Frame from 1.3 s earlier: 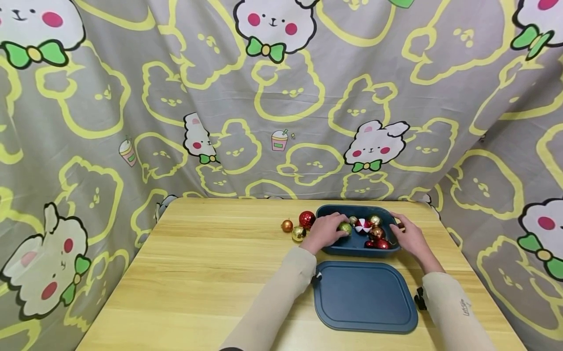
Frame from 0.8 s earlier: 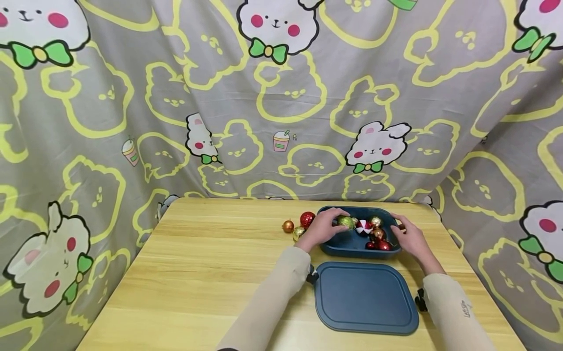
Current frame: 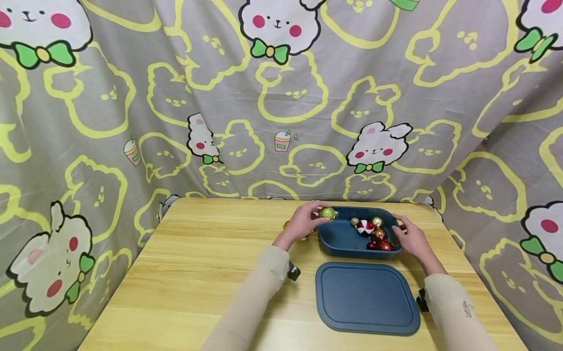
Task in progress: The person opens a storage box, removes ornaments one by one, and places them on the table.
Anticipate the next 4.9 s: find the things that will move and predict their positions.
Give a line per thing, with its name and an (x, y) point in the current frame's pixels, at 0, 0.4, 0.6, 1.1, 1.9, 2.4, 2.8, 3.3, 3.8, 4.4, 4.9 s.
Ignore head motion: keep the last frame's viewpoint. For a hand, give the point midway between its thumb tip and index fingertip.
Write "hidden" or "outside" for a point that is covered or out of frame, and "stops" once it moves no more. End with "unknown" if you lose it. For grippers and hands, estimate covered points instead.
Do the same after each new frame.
green glitter ball ornament: (327, 214) (308, 211) (296, 211) (282, 214) (276, 223) (277, 224) (278, 224) stops
left hand: (332, 214) (311, 210) (300, 210) (284, 213) (278, 222) (279, 223) (278, 222) (279, 220) (294, 212) (338, 221) (363, 237)

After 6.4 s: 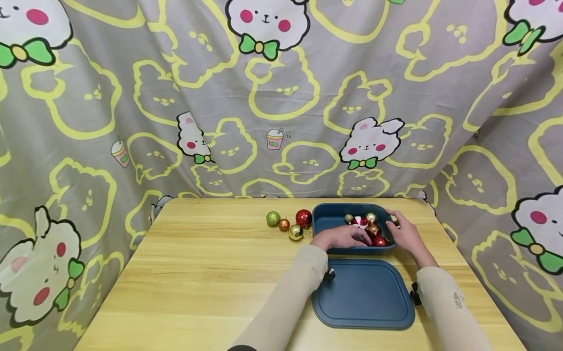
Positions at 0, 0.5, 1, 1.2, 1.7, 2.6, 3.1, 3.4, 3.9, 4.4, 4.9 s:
small dark red ball ornament: (367, 241) (367, 241) (366, 239) (366, 238) (368, 234) (341, 214) (309, 208) (293, 209) (268, 211) (260, 215) (259, 220)
left hand: (372, 248) (372, 248) (371, 247) (372, 245) (370, 233) (345, 216) (311, 209) (295, 210) (270, 211) (262, 215) (261, 221)

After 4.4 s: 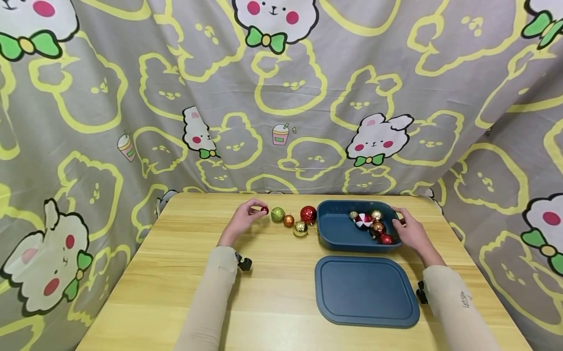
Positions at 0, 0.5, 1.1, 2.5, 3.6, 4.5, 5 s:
left hand: (267, 211) (265, 217) (268, 219) (267, 218) (320, 203) (367, 219) (368, 226)

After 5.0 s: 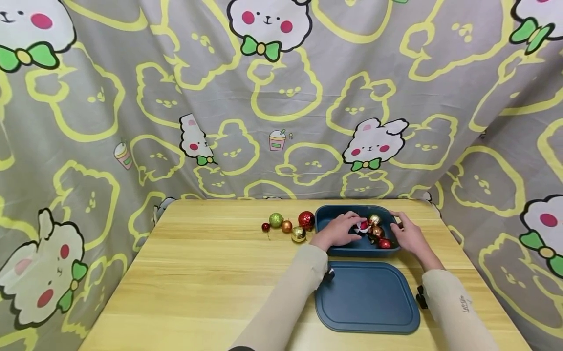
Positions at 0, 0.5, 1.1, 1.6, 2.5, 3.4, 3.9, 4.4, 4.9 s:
red and white striped ball ornament: (362, 226) (360, 231) (361, 232) (362, 224) (351, 215) (317, 213) (301, 226) (299, 237) (298, 244)
left hand: (366, 230) (366, 235) (367, 235) (368, 228) (356, 217) (320, 216) (304, 228) (302, 240) (301, 247)

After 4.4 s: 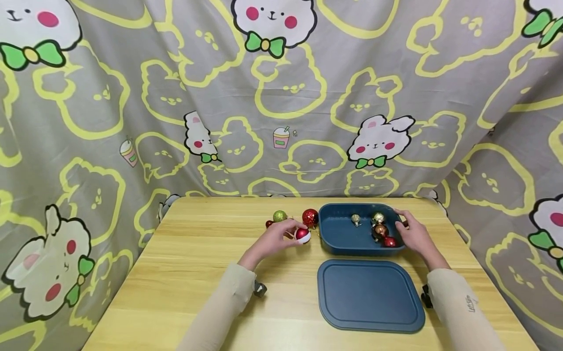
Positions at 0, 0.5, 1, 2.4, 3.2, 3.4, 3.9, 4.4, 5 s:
left hand: (305, 238) (304, 245) (304, 245) (301, 240) (310, 232) (320, 230) (357, 228) (374, 228) (385, 232)

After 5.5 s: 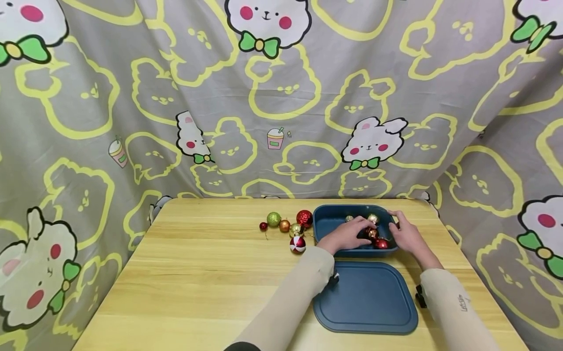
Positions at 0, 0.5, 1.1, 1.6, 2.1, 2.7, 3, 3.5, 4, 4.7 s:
shiny copper ball ornament: (371, 233) (369, 235) (371, 230) (373, 224) (369, 222) (356, 224) (340, 223) (315, 223) (297, 225) (282, 233)
left hand: (377, 237) (375, 238) (376, 232) (377, 225) (372, 223) (359, 226) (343, 224) (317, 224) (298, 226) (284, 234)

